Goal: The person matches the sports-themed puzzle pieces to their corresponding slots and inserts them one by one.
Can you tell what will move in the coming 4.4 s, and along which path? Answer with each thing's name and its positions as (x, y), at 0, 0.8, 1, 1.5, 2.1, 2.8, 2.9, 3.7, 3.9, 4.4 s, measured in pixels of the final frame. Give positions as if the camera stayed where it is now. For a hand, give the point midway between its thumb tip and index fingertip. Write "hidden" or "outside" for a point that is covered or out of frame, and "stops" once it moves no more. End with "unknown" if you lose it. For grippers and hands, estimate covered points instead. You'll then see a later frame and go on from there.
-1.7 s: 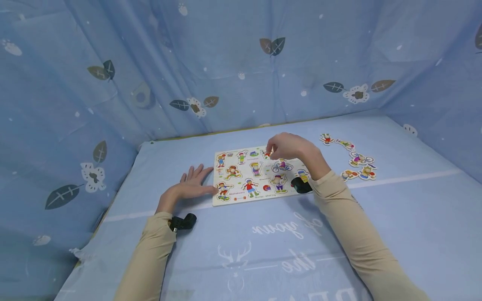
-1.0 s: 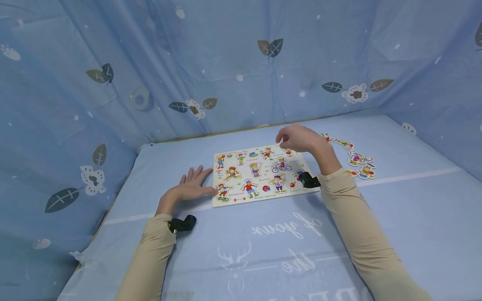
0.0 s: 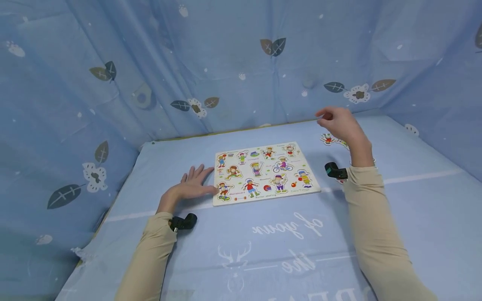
right hand: (315, 118) (337, 116) (339, 121) (344, 137) (345, 143) (346, 145) (347, 144) (344, 145) (343, 145) (340, 143)

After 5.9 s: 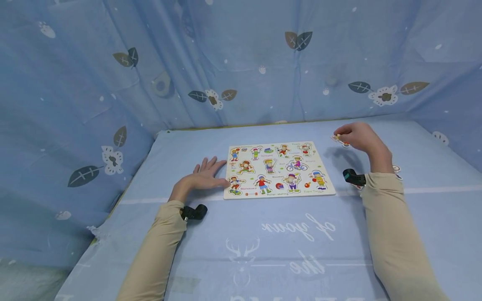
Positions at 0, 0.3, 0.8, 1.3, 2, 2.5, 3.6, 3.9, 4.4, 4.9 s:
puzzle piece of child in green: (338, 138) (336, 135) (318, 137) (297, 141) (268, 150) (257, 152) stops
right hand: (336, 136) (333, 133) (315, 135) (292, 139) (266, 148) (253, 151) (249, 155) (248, 157) (248, 156) (255, 147)

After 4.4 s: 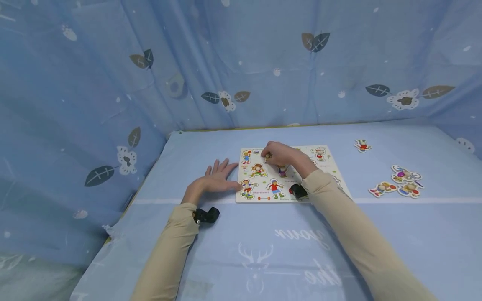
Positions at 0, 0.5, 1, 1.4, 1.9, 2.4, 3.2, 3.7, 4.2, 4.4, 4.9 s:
right hand: (261, 159) (268, 150) (281, 153) (306, 147) (352, 122) (381, 117) (427, 135) (422, 146) (411, 160) (407, 166) (404, 174)

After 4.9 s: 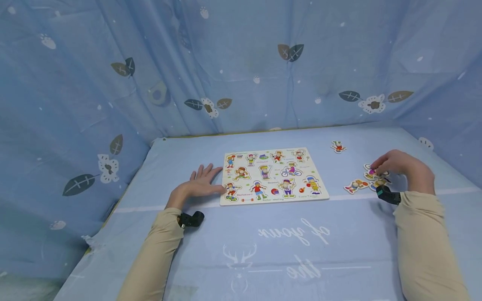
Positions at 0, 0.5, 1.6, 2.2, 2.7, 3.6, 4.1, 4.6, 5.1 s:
puzzle piece of child on bicycle: (375, 171) (375, 172) (373, 168) (371, 163) (367, 161) (366, 156) (354, 154) (343, 151) (322, 159)
right hand: (373, 172) (375, 174) (374, 169) (372, 165) (367, 163) (363, 158) (352, 155) (341, 153) (318, 158)

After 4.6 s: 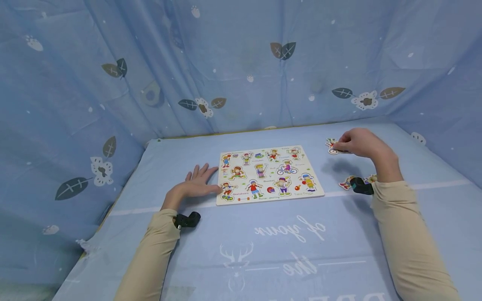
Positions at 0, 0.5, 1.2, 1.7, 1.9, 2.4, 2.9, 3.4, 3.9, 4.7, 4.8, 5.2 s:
puzzle piece of child on bicycle: (337, 148) (317, 156) (290, 166) (288, 167) stops
right hand: (335, 150) (313, 155) (292, 165) (293, 170) (293, 170) (288, 171) stops

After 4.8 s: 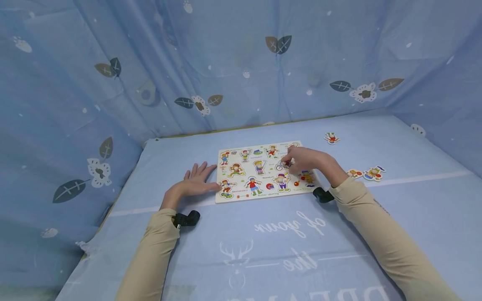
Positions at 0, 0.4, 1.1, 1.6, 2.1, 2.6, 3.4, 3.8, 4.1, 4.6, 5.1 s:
right hand: (284, 167) (284, 165) (285, 162) (305, 146) (318, 138) (325, 136) (332, 140) (333, 140) (334, 142) (335, 144) (336, 145)

